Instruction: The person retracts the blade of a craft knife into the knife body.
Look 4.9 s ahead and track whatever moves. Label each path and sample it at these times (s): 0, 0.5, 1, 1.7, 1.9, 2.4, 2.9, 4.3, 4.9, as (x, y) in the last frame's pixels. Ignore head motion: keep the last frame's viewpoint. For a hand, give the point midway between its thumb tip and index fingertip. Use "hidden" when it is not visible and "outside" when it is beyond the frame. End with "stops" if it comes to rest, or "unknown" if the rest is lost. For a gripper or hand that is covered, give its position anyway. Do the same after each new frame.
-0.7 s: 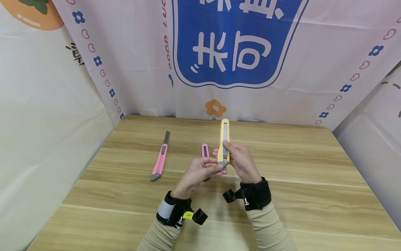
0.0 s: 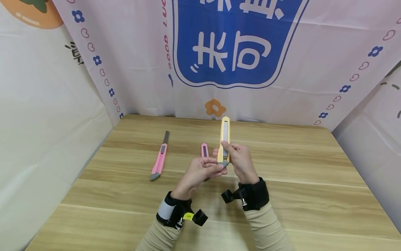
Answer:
yellow craft knife: (224, 142) (228, 142) (228, 141) (231, 139) (232, 138) (224, 140) (215, 142) (185, 157) (185, 158)
left hand: (217, 165) (217, 165) (217, 164) (217, 163) (215, 159) (212, 157) (204, 158) (178, 171) (179, 171)

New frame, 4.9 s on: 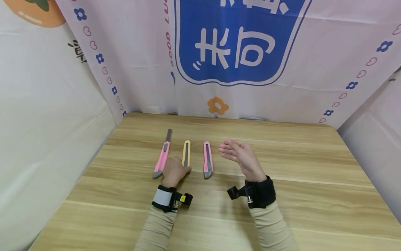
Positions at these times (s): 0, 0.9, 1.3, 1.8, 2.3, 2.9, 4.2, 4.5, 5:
large pink craft knife: (163, 157) (164, 155) (164, 156) (165, 153) (170, 147) (192, 143) (222, 151) (224, 151) (225, 152)
left hand: (182, 169) (161, 162) (159, 167) (161, 164) (167, 154) (186, 152) (216, 161) (218, 159) (216, 166)

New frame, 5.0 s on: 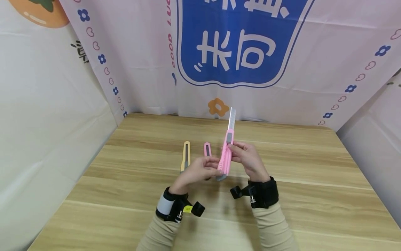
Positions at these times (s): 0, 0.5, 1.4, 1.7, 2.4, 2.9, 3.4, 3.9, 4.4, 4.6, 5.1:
large pink craft knife: (226, 153) (229, 153) (236, 157) stops
left hand: (216, 167) (219, 172) (227, 178) (231, 182) stops
right hand: (222, 145) (224, 144) (229, 138) (228, 140) stops

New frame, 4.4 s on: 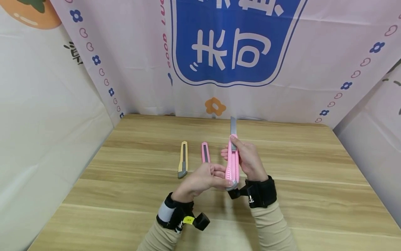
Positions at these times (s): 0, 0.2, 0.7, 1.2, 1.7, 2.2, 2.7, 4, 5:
large pink craft knife: (233, 158) (233, 159) (233, 159) (232, 159) (233, 159) (232, 159) (231, 154) (232, 149) (233, 149)
left hand: (226, 179) (226, 179) (227, 180) (225, 180) (226, 179) (225, 178) (223, 172) (223, 169) (225, 169)

